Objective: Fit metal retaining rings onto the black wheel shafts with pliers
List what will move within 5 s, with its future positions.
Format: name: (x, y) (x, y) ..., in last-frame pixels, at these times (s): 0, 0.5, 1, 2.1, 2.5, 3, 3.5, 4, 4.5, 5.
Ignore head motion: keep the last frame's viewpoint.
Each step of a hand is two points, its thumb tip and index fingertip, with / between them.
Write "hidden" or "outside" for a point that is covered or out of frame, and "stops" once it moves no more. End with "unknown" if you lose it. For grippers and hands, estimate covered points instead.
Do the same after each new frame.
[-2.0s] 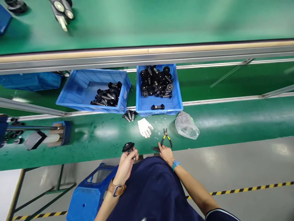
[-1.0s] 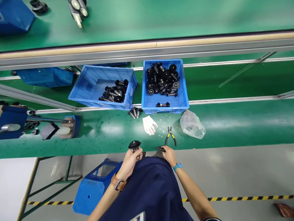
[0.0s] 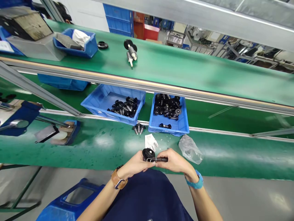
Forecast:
black wheel shaft: (148, 155) (140, 144) (140, 143) (159, 149) (170, 165) (172, 162) (179, 165) (184, 166) stops
black-handled pliers: (159, 160) (167, 150) (161, 149) (177, 158) (192, 164) (195, 168) (199, 173) (205, 177) stops
small metal retaining ring: hidden hidden (151, 146) (169, 155) (179, 162) (178, 163) (184, 166) (189, 168) stops
left hand: (158, 163)/(152, 166) (152, 145)/(146, 152) (152, 143)/(145, 150) (171, 151)/(164, 158) (179, 164)/(172, 164) (176, 162)/(179, 160) (183, 166)/(186, 163) (189, 167)/(192, 166) stops
right hand: (157, 164)/(162, 167) (162, 150)/(162, 151) (163, 151)/(162, 146) (181, 159)/(179, 151) (195, 163)/(192, 161) (200, 169)/(200, 169) (208, 173)/(207, 177) (215, 179)/(213, 182) (217, 182)/(216, 184) (218, 182)/(216, 182)

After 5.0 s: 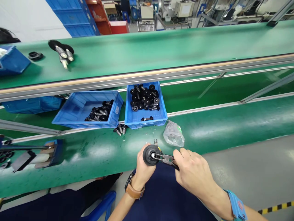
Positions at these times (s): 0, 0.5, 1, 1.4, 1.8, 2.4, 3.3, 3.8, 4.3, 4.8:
black wheel shaft: (151, 155) (150, 154) (151, 152) (150, 152) (150, 150) (148, 150) (135, 150) (136, 151) (138, 152) (143, 151)
black-handled pliers: (168, 160) (167, 157) (168, 155) (166, 158) (165, 156) (162, 158) (194, 145) (191, 142) stops
yellow-handled pliers: (157, 144) (157, 144) (157, 144) (157, 144) (157, 144) (157, 144) (157, 144) (157, 144) (159, 145) (169, 151)
small metal retaining ring: (153, 155) (152, 154) (153, 152) (152, 152) (151, 150) (149, 150) hidden hidden hidden hidden
left hand: (157, 155)/(159, 153) (156, 152)/(158, 151) (155, 153)/(158, 151) (150, 152)/(154, 148) (153, 150)/(155, 146) (152, 151)/(154, 148) (142, 150)/(138, 145) (143, 152)/(139, 148) (144, 153)/(140, 148) (149, 151)/(147, 146)
right hand: (182, 163)/(179, 163) (181, 161)/(176, 160) (179, 157)/(176, 157) (175, 160)/(173, 161) (175, 160)/(172, 160) (171, 162)/(170, 163) (192, 143)/(195, 144) (158, 152)/(163, 148) (155, 148)/(157, 146) (168, 154)/(161, 149)

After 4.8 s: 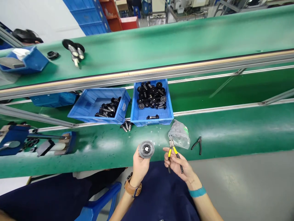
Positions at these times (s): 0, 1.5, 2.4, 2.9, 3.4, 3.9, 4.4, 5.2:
black wheel shaft: (147, 150) (152, 154) (139, 149) (118, 136) (102, 107) hidden hidden hidden
yellow-handled pliers: (173, 152) (170, 164) (169, 150) (169, 148) (170, 146) stops
black wheel shaft: hidden hidden hidden hidden hidden hidden (158, 103) (165, 111)
left hand: (152, 150)/(150, 145) (153, 155)/(157, 151) (145, 149)/(144, 148) (121, 131)/(120, 134) (106, 104)/(107, 106) (133, 138)/(135, 141) (133, 133)/(136, 135) (152, 115)/(151, 111)
right hand: (172, 155)/(165, 150) (174, 166)/(171, 156) (167, 154)/(169, 155) unknown

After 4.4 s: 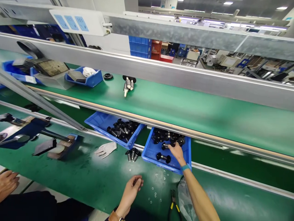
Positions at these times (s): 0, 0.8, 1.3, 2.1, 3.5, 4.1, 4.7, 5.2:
black wheel shaft: (176, 144) (184, 161) (184, 182) (161, 219) outside outside outside outside
black wheel shaft: (166, 146) (168, 154) stops
left hand: (143, 177)/(143, 178) (168, 158)/(168, 151) (177, 173)/(177, 172) outside/(160, 219) outside outside outside outside
right hand: (169, 146)/(172, 144) (185, 160)/(186, 162) (181, 186)/(185, 176) outside/(167, 196) (171, 213)/(177, 208) (166, 206)/(167, 197) outside outside/(161, 220)

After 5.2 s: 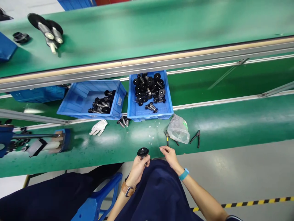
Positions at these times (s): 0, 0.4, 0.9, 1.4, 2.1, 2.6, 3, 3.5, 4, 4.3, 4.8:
black-handled pliers: (197, 138) (197, 138) (197, 138) (197, 138) (197, 138) (197, 138) (197, 138) (198, 136) (203, 135) (174, 148) (171, 147)
black wheel shaft: (143, 153) (148, 152) (142, 151) (148, 154) (150, 154) (147, 150) (153, 142) (153, 140) (148, 140) (149, 141) (148, 143)
small metal retaining ring: (160, 148) (156, 151) (157, 151) (159, 149) (159, 152) (161, 148) (162, 145) (164, 142) (159, 142) (160, 144) (158, 145)
left hand: (152, 155)/(149, 157) (157, 152)/(154, 158) (155, 150)/(151, 155) (157, 156)/(154, 159) (158, 156)/(154, 159) (158, 150)/(153, 153) (166, 144)/(160, 146) (164, 141)/(159, 146) (161, 141)/(153, 149) (161, 143)/(153, 150) (160, 144)/(154, 152)

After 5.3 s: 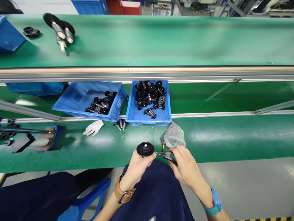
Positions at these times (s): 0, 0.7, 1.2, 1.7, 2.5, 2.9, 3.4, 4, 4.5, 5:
black-handled pliers: (168, 156) (168, 157) (170, 157) (173, 159) (171, 162) (171, 162) (171, 163) (171, 164) (170, 161) (168, 160)
black wheel shaft: (145, 149) (146, 150) (147, 152) (153, 152) (155, 157) (155, 157) (154, 158) (154, 159) (154, 158) (152, 154)
left hand: (157, 153)/(151, 159) (158, 153)/(151, 159) (159, 155)/(153, 158) (157, 156)/(155, 153) (153, 157)/(162, 155) (153, 157)/(162, 155) (153, 158)/(161, 156) (152, 158)/(161, 158) (152, 158)/(161, 155) (150, 155)/(156, 151)
right hand: (171, 158)/(169, 153) (171, 159)/(167, 151) (177, 158)/(172, 152) (179, 161)/(174, 155) (183, 163)/(176, 159) (184, 165)/(178, 162) (186, 167)/(180, 165) (186, 168)/(180, 166) (184, 162)/(177, 161) (179, 164)/(174, 162)

